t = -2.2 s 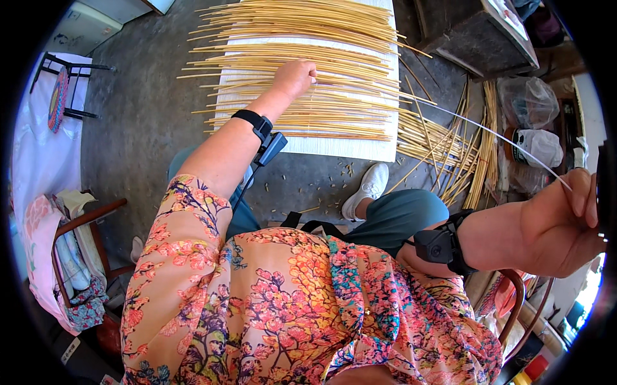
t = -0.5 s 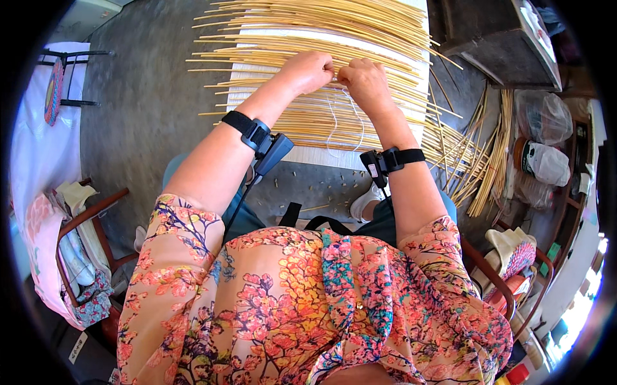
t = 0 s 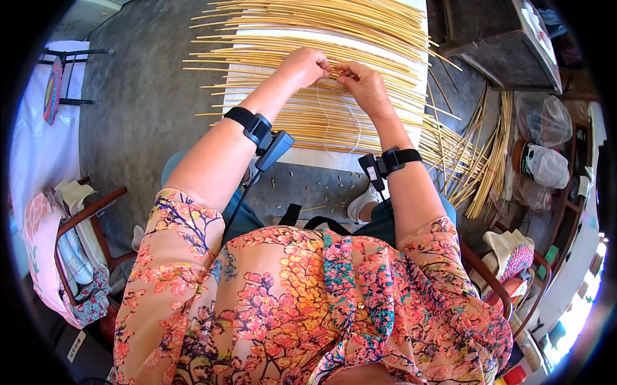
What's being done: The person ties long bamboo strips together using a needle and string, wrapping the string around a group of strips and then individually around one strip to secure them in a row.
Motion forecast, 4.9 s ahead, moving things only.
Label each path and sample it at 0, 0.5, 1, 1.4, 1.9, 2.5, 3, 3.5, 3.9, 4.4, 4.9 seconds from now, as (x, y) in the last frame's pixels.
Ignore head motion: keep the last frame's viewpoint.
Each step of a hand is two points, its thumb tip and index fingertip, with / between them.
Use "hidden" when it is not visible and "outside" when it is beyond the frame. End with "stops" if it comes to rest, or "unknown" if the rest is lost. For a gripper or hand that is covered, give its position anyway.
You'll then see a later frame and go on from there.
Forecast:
white string: (342, 125) (338, 121) (336, 118) (336, 118) (335, 116) (336, 116) (336, 116) (332, 106) (339, 92) (437, 91) (442, 96)
metal needle: (335, 73) (354, 66) (362, 65) (363, 66) (365, 67) (366, 67) (369, 67) (394, 68) (439, 84) (515, 123) (528, 126)
left hand: (328, 75)/(324, 72) (325, 78)/(322, 74) (333, 75)/(332, 70) (336, 76)/(334, 73) (338, 75)/(335, 73) (335, 73)/(332, 74) (338, 76)/(337, 71) (334, 74)/(332, 74) (335, 74)/(330, 74) (330, 72)/(329, 72) (329, 74)/(323, 73)
right hand: (338, 79)/(338, 75) (365, 55)/(362, 55) (377, 55)/(374, 56) (378, 58)/(375, 57) (381, 59)/(376, 58) (381, 58)/(377, 58) (385, 57)/(380, 58) (411, 66)/(407, 66) (451, 83)/(447, 82) (524, 128)/(518, 119) (537, 131)/(533, 126)

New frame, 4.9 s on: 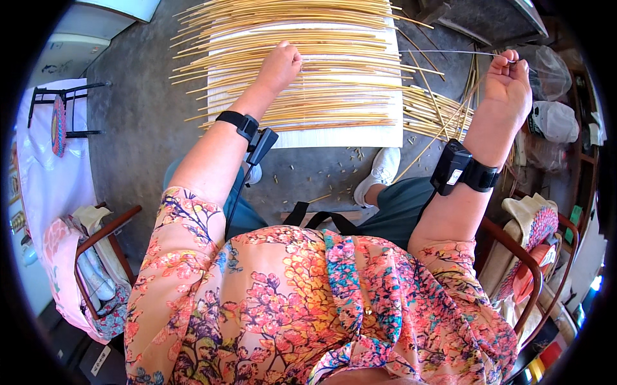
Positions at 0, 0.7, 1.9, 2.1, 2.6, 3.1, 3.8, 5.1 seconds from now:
white string: (410, 51) (427, 61) (427, 65) (436, 61) (456, 87) (377, 87) (383, 73) (390, 71)
metal needle: (512, 62) (551, 96) (548, 83) (580, 102) hidden (541, 37) (532, 20) (547, 40)
right hand: (523, 64)/(517, 60) (556, 96)/(552, 95) (555, 80)/(550, 79) (579, 103)/(574, 100) unknown

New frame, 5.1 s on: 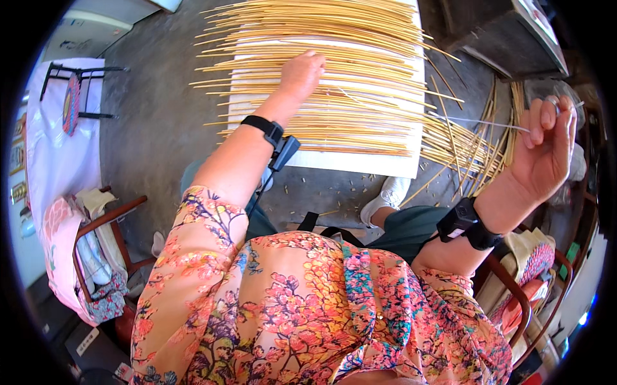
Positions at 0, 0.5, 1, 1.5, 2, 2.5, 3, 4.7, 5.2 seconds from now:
white string: (419, 115) (412, 114) (425, 113) (422, 111) (415, 110) (414, 109) (421, 106) (351, 110) (359, 111)
metal needle: (573, 107) (568, 103) (570, 102) (567, 96) (560, 98) (561, 92) (561, 89) (365, 65) (387, 65)
small bunch of bamboo strips: hidden hidden hidden hidden hidden hidden (318, 57) (336, 76) (336, 73)
left hand: (323, 69)/(322, 69) (322, 66)/(321, 67) (320, 67)/(320, 69) (321, 63)/(321, 62) (319, 61)/(320, 60) (318, 61)/(320, 61) (315, 62)/(317, 62) (337, 78)/(339, 76) (334, 75)/(337, 74)
right hand: (568, 120)/(562, 99) (564, 115)/(556, 95) (566, 115)/(561, 94) (564, 108)/(556, 89) (560, 108)/(552, 87) (558, 105)/(549, 84) (560, 104)/(550, 84) (363, 70)/(360, 77) (389, 66)/(388, 72)

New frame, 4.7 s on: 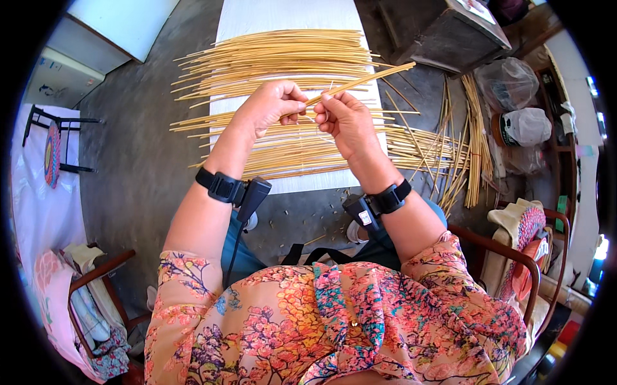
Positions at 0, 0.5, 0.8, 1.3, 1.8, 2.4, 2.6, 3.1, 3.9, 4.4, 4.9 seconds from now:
white string: (323, 130) (330, 130) (335, 131) (322, 133) (331, 133) (314, 124) stops
metal needle: (329, 90) (347, 87) (368, 83) (361, 84) (355, 91) (332, 120) (328, 124) (323, 119) (322, 116) stops
small bunch of bamboo strips: (307, 103) (306, 101) (304, 102) (309, 101) (310, 99) (304, 93) (307, 94) stops
left hand: (307, 105)/(308, 103) (305, 103)/(307, 102) (307, 100)/(309, 100) (312, 99)/(314, 97) (311, 98)/(312, 99) (306, 93)/(308, 97) (308, 93)/(311, 97) (308, 93)/(310, 95) (308, 94)/(311, 96) (312, 93)/(313, 94) (313, 93)/(311, 93)
right hand: (328, 94)/(326, 100) (349, 87)/(349, 92) (370, 81)/(370, 85) (365, 83)/(364, 88) (357, 85)/(356, 91) (331, 104)/(331, 108) (323, 111)/(320, 112) (321, 115)/(317, 116) (319, 113)/(316, 116) (318, 111)/(317, 114) (321, 110)/(319, 112)

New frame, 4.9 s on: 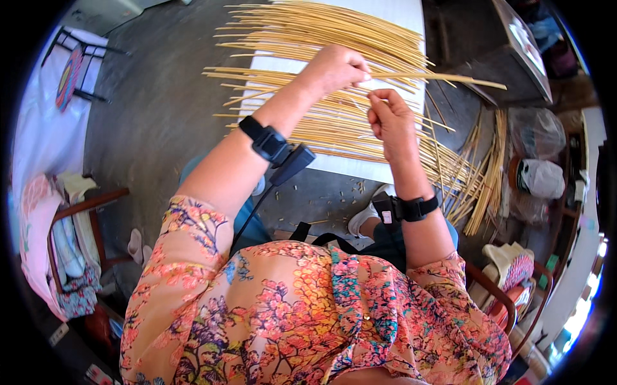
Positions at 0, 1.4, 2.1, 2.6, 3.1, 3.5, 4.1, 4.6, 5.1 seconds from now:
white string: (361, 108) (366, 122) (358, 120) (359, 118) (378, 104) (452, 97) (391, 123) (365, 107) (363, 108)
metal needle: (372, 98) (375, 99) (378, 84) (378, 75) (448, 63) (566, 129) hidden hidden hidden
small bunch of bamboo strips: (367, 76) (372, 90) (370, 79) (371, 75) (354, 65) (344, 75) (353, 86) (349, 85) (345, 91)
left hand: (370, 77)/(367, 76) (375, 88)/(375, 90) (375, 83)/(370, 81) (381, 82)/(375, 77) (361, 68)/(362, 67) (347, 83)/(345, 82) (359, 92)/(355, 93) (356, 91)/(351, 92) (351, 99)/(347, 97)
right hand: (372, 96)/(370, 97) (376, 94)/(374, 99) (395, 87)/(403, 80) (385, 79)/(390, 80) (476, 61)/(472, 58) (576, 143)/(566, 131) (443, 92)/(436, 92) (346, 132)/(346, 128) (351, 133)/(351, 128)

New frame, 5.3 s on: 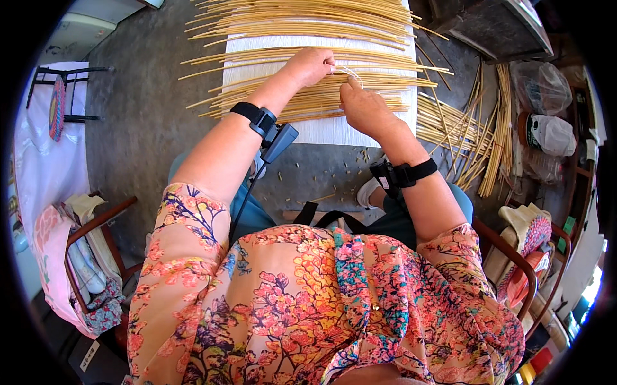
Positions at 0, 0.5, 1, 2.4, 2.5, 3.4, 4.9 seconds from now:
white string: (349, 72) (351, 71) (353, 71) (358, 79) (358, 79) (368, 75) (368, 68)
left hand: (333, 67)/(329, 66) (337, 66)/(333, 62) (333, 59)/(333, 52) (340, 67)/(339, 67) (340, 69)/(337, 66) (336, 69)/(334, 61) (330, 63)/(322, 58)
right hand: (348, 101)/(349, 97) (354, 104)/(353, 98) (356, 104)/(352, 97) (362, 107)/(358, 101) (362, 107)/(358, 101) (360, 107)/(359, 102) (489, 64)/(485, 63)

